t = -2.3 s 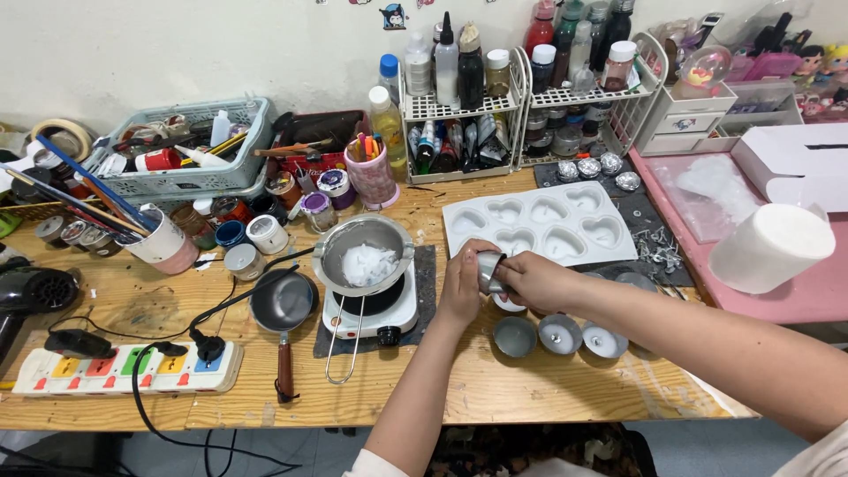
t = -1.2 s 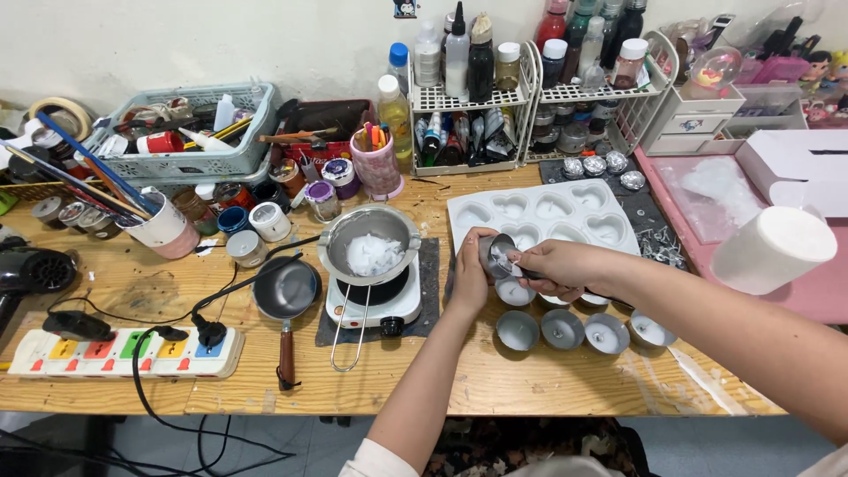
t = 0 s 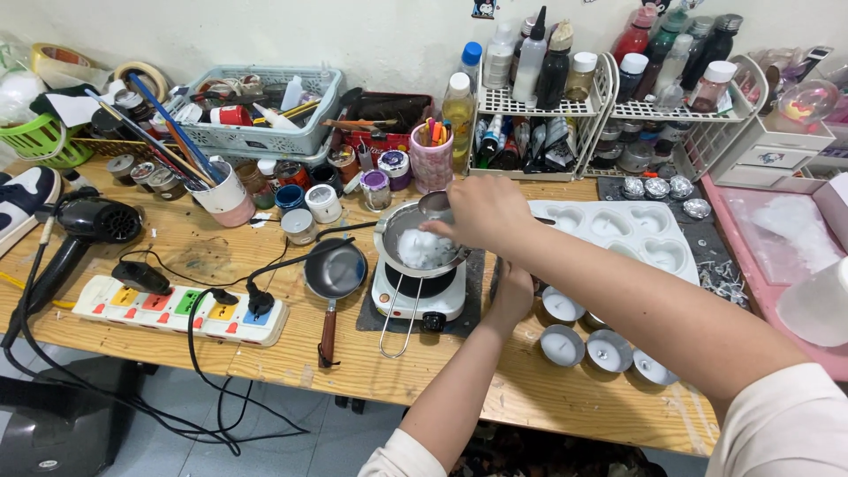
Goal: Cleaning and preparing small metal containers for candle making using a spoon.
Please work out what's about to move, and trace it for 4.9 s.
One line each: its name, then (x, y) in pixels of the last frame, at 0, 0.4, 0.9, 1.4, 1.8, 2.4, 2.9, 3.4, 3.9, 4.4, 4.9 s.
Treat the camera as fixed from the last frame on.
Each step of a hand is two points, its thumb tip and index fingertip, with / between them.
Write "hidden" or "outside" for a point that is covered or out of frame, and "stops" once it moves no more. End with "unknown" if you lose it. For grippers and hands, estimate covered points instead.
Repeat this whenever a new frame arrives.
small metal candle cup: (544, 264) (544, 261) (535, 259) (550, 267) (551, 267) (546, 262) (538, 265) (538, 263) (536, 269) (527, 265) (533, 272)
metal spoon: (453, 209) (466, 204) (609, 217) (630, 273) (675, 288) (613, 293) (604, 285) (610, 295) (618, 272) (612, 291) (621, 272)
left hand: (518, 242)/(534, 247) (515, 238)/(540, 251) (511, 243)/(543, 249) (528, 245)/(557, 253) (527, 250)/(552, 250) (518, 246)/(540, 245) (512, 247)/(538, 249) (509, 248)/(538, 248) (512, 247)/(536, 251) (501, 247)/(525, 247) (511, 249)/(533, 249)
right hand: (422, 234)/(468, 211) (479, 207)/(485, 201) (614, 225)/(602, 236) (645, 253)/(619, 258) (689, 282)/(661, 272) (608, 287)/(607, 273) (606, 281)/(594, 273) (608, 288)/(604, 277) (619, 264)/(601, 263) (606, 285)/(602, 273) (618, 263)/(598, 261)

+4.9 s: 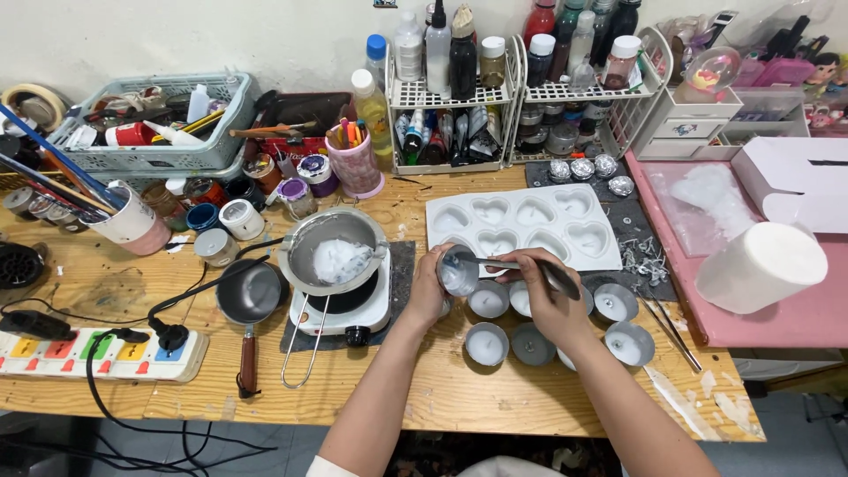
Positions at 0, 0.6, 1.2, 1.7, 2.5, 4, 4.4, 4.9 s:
metal spoon: (526, 268) (511, 300) (526, 275) (517, 297) (521, 320) (503, 310) (522, 268) (518, 266)
left hand: (432, 249)/(457, 246) (431, 241)/(450, 250) (440, 246)/(458, 259) (437, 247)/(457, 264) (441, 248)/(461, 264) (427, 241)/(458, 252) stops
right hand: (520, 259)/(504, 258) (504, 289)/(496, 279) (519, 265)/(501, 262) (511, 287)/(493, 279) (500, 313)/(492, 290) (494, 308)/(484, 282) (514, 264)/(499, 255) (513, 259)/(496, 260)

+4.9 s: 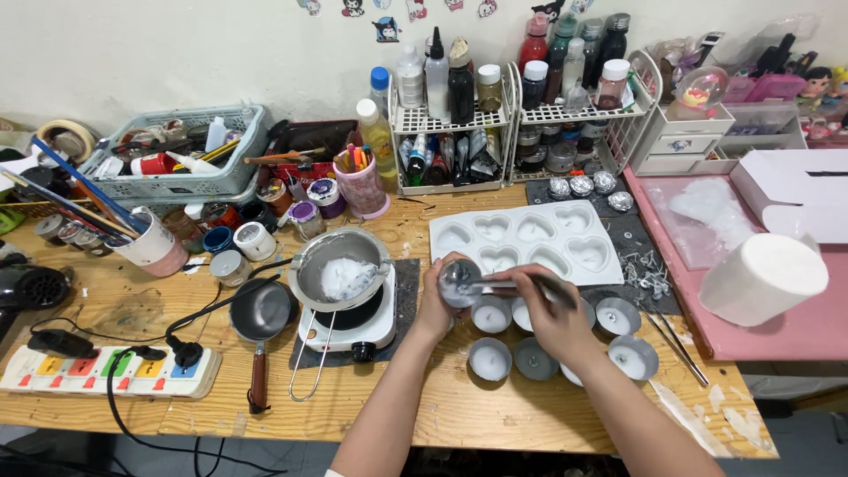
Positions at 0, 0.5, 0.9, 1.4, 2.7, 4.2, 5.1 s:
small metal candle cup: (460, 282) (463, 284) (463, 285) (465, 290) (474, 303) (474, 286) (454, 287)
metal spoon: (522, 284) (526, 299) (537, 287) (537, 296) (539, 315) (484, 325) (539, 293)
left hand: (437, 260)/(471, 272) (440, 260)/(472, 272) (441, 264)/(471, 277) (442, 264)/(474, 272) (458, 273)/(484, 291) (449, 273)/(477, 271) (423, 265)/(459, 269)
right hand: (516, 277)/(501, 277) (517, 293)/(502, 282) (528, 280)/(512, 278) (522, 290)/(513, 283) (519, 315)/(505, 304) (485, 317)/(479, 299) (509, 284)/(508, 273)

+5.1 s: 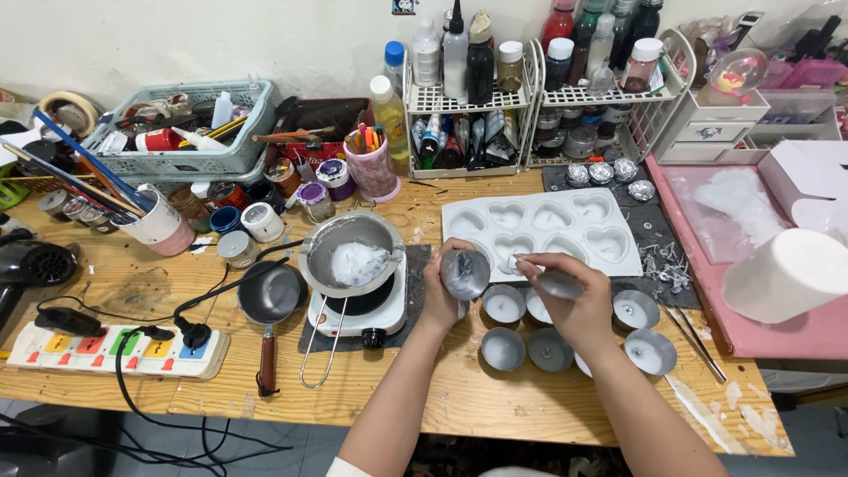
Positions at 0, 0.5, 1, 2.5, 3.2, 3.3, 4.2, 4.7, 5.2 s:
small metal candle cup: (465, 273) (469, 270) (472, 267) (488, 276) (494, 279) (495, 278) (519, 262) (519, 283) (518, 290)
metal spoon: (556, 282) (396, 233) (492, 284) (522, 298) (538, 303) (539, 300) (547, 302) (517, 320) (515, 325)
left hand: (434, 250)/(471, 255) (467, 253)/(482, 261) (444, 246)/(483, 253) (470, 253)/(504, 268) (469, 251)/(501, 268) (469, 251)/(502, 268) (501, 274)/(496, 254) (508, 287)/(505, 269) (509, 289)/(505, 274)
right hand: (525, 272)/(525, 260) (405, 240)/(382, 226) (499, 294)/(479, 269) (512, 306)/(496, 295) (518, 296)/(508, 284) (519, 292)/(507, 281) (528, 290)/(530, 238) (520, 303)/(509, 255) (526, 310)/(505, 259)

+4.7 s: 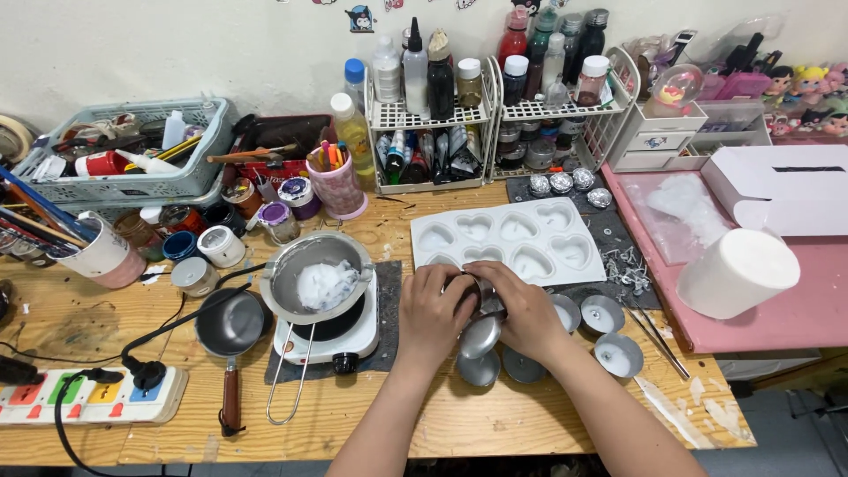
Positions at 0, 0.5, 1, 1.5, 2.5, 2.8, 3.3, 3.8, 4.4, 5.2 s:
small metal candle cup: (484, 294) (483, 301) (486, 287) (497, 278) (460, 268) (455, 270) (432, 277) (437, 284) (442, 284) (449, 286)
metal spoon: (484, 331) (482, 337) (506, 325) (522, 319) (494, 266) (469, 261) (439, 271) (444, 279) (447, 280) (456, 283)
left hand: (473, 299)/(469, 281) (474, 300)/(470, 285) (465, 286)/(456, 278) (347, 261)/(342, 252) (429, 259)/(452, 245) (418, 262)/(443, 247) (408, 264)/(437, 261) (418, 264)/(448, 270) (417, 268)/(445, 272) (424, 264)/(453, 275)
right hand: (486, 314)/(471, 266) (493, 320)/(468, 271) (496, 310)/(482, 261) (487, 310)/(492, 254) (507, 275)/(506, 258) (491, 275)/(484, 255) (466, 280)/(465, 272) (476, 286)/(472, 278) (475, 283)/(476, 278) (485, 282)/(485, 273)

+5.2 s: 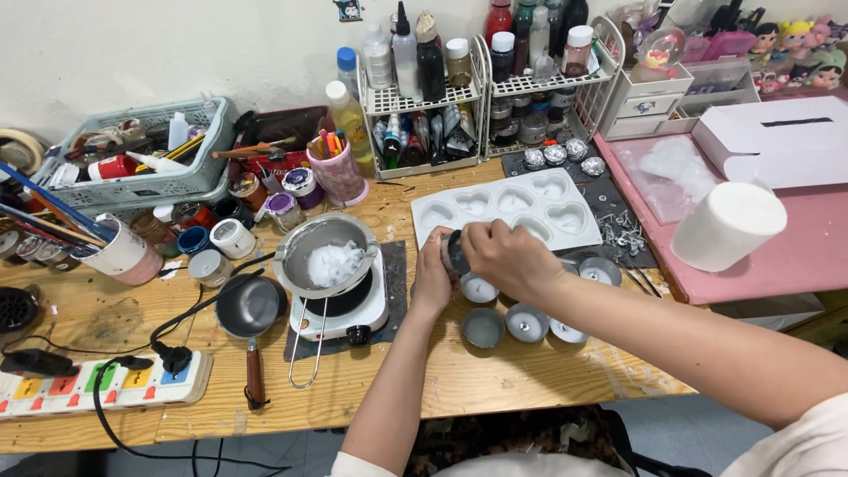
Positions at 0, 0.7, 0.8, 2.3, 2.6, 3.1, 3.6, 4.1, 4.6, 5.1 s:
small metal candle cup: (454, 253) (462, 263) (463, 264) hidden (442, 256) (445, 253) (449, 250) (452, 246) (478, 246) (501, 239)
metal spoon: (460, 246) (467, 255) (466, 256) (375, 211) (367, 202) (370, 208) (377, 203) (390, 200) (497, 225) (535, 225)
left hand: (428, 233)/(458, 243) (445, 240)/(465, 251) (445, 240)/(466, 251) (438, 236)/(448, 228) (418, 234)/(440, 231) (425, 234)/(446, 245) (422, 231)/(452, 247) (424, 225)/(455, 228) (436, 240)/(468, 235) (358, 338)/(352, 350)
right hand: (488, 244)/(487, 235) (493, 276)/(485, 264) (487, 274)/(486, 265) (345, 250)/(387, 213) (361, 238)/(383, 194) (355, 240)/(381, 204) (335, 248)/(400, 216) (398, 222)/(401, 191) (476, 243)/(478, 231) (509, 229)/(506, 220)

